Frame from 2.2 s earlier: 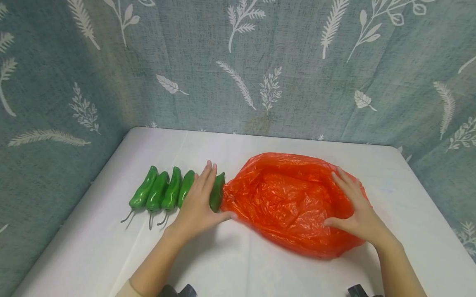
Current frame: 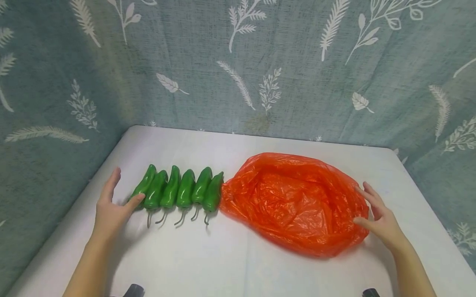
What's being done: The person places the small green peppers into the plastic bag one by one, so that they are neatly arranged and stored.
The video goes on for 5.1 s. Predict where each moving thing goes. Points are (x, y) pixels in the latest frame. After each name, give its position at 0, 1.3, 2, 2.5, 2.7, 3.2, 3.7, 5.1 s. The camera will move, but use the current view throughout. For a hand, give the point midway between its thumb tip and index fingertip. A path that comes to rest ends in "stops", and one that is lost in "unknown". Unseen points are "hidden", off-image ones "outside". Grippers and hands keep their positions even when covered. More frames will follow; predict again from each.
small green pepper: (144, 186) (142, 181) (138, 183) (135, 180) (135, 178) (139, 177) (157, 160) (228, 159)
left hand: (127, 180) (134, 185) (130, 188) (125, 187) (124, 186) (129, 185) (144, 168) (212, 164)
right hand: (347, 201) (332, 206) (332, 203) (332, 204) (332, 204) (331, 204) (332, 200) (333, 206)

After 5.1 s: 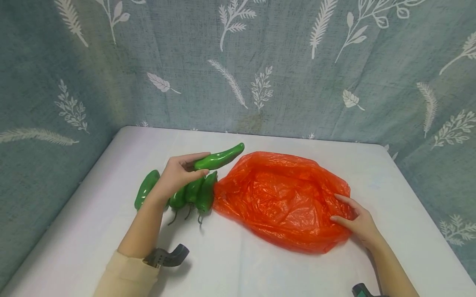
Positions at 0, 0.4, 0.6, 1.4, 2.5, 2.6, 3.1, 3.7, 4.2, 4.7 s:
small green pepper: (219, 159) (239, 162) (253, 164) (290, 169) (284, 175) stops
left hand: (204, 164) (224, 166) (236, 169) (273, 170) (272, 174) (271, 174) (268, 176) (261, 167) (256, 162) (249, 161)

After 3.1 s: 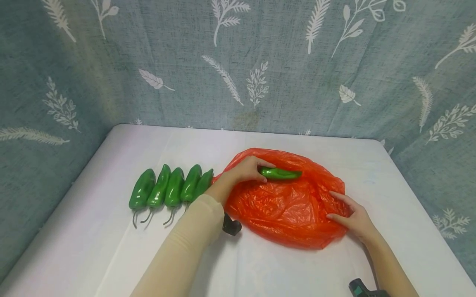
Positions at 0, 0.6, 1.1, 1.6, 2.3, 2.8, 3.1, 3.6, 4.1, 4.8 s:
left hand: (265, 173) (257, 165) (252, 160) (246, 159) (225, 163) (204, 165) (188, 163) (153, 161) (128, 166) (138, 174)

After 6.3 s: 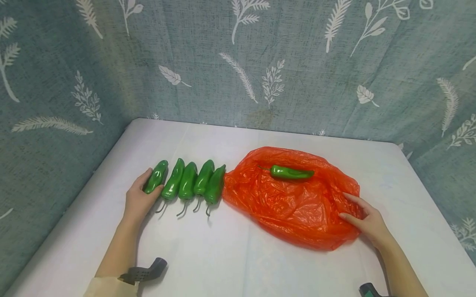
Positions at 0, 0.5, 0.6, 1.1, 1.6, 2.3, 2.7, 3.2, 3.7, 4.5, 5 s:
small green pepper: (155, 178) (154, 177) (154, 177) (148, 172) (151, 165) (159, 154) (166, 147) (186, 138) (201, 132) (243, 126) (269, 131)

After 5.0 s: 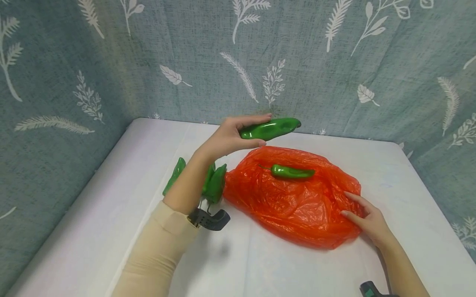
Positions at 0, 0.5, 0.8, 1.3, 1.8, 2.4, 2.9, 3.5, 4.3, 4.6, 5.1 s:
small green pepper: (270, 130) (289, 144) (296, 152) (300, 166) (301, 176) (300, 183) (299, 186) (295, 180) stops
left hand: (261, 132) (280, 146) (288, 155) (293, 167) (295, 176) (295, 184) (294, 187) (291, 182) (288, 173) (288, 169) (286, 167)

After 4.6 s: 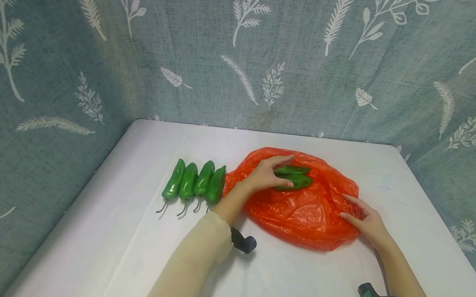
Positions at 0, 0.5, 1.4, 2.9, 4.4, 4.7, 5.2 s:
left hand: (287, 170) (285, 168) (263, 172) (196, 156) (172, 168) stops

